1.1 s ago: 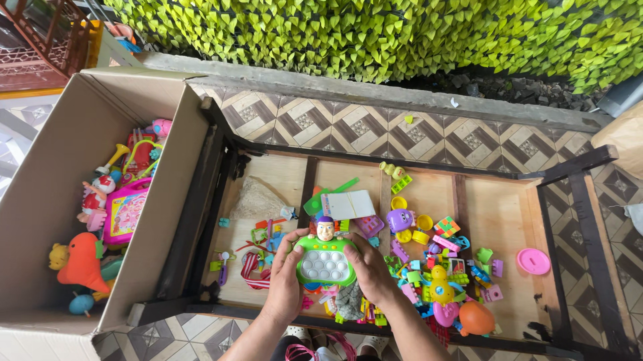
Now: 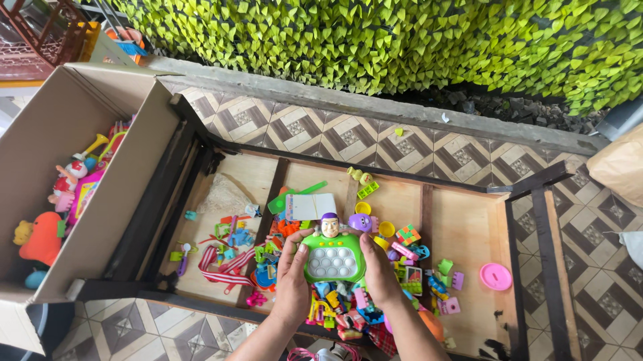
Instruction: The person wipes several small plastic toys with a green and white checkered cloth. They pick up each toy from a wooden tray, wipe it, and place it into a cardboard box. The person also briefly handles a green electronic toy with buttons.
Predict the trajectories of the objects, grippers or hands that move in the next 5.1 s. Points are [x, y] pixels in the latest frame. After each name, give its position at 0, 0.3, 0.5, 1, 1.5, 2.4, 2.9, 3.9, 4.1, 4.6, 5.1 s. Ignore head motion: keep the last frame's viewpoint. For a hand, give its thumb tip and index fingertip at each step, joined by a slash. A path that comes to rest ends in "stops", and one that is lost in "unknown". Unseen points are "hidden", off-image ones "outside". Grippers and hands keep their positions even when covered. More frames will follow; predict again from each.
green Buzz Lightyear pop-it toy: [332, 254] [291, 252] [269, 249] [282, 249] [337, 257] [263, 245] [288, 251] [292, 261] [274, 260] [277, 257] [327, 262]
left hand: [304, 247]/[311, 233] [265, 242]/[281, 227] [244, 239]/[261, 225] [267, 253]/[277, 226] [317, 255]/[326, 236] [258, 255]/[259, 221] [263, 250]/[279, 228] [278, 262]/[286, 236] [254, 256]/[268, 235] [264, 257]/[273, 235] [297, 248]/[316, 239]
right hand: [366, 236]/[340, 236] [322, 238]/[309, 227] [298, 239]/[287, 228] [295, 249]/[300, 230] [363, 244]/[347, 235] [258, 262]/[279, 224] [306, 254]/[306, 230] [304, 262]/[310, 235] [285, 259]/[294, 233] [289, 258]/[296, 234] [354, 252]/[341, 237]

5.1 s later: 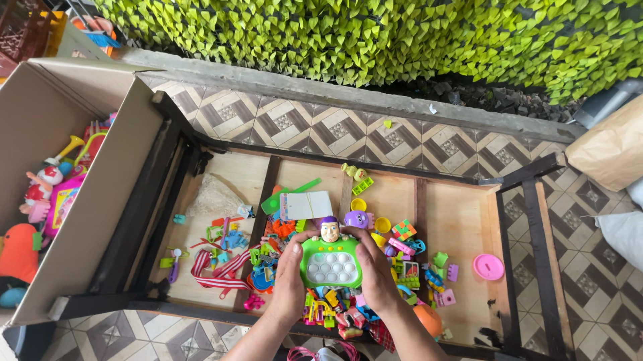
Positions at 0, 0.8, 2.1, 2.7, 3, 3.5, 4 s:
green Buzz Lightyear pop-it toy: [331, 258] [282, 254] [331, 260] [276, 261] [295, 257] [351, 261] [317, 260]
left hand: [299, 245]/[318, 235] [252, 237]/[275, 227] [311, 265]/[315, 241] [242, 239]/[269, 229] [277, 257]/[285, 229] [322, 259]/[327, 231] [277, 246]/[301, 229]
right hand: [359, 246]/[343, 232] [312, 244]/[303, 224] [332, 260]/[341, 236] [312, 255]/[303, 229] [298, 270]/[312, 226] [372, 255]/[361, 227] [355, 247]/[340, 221]

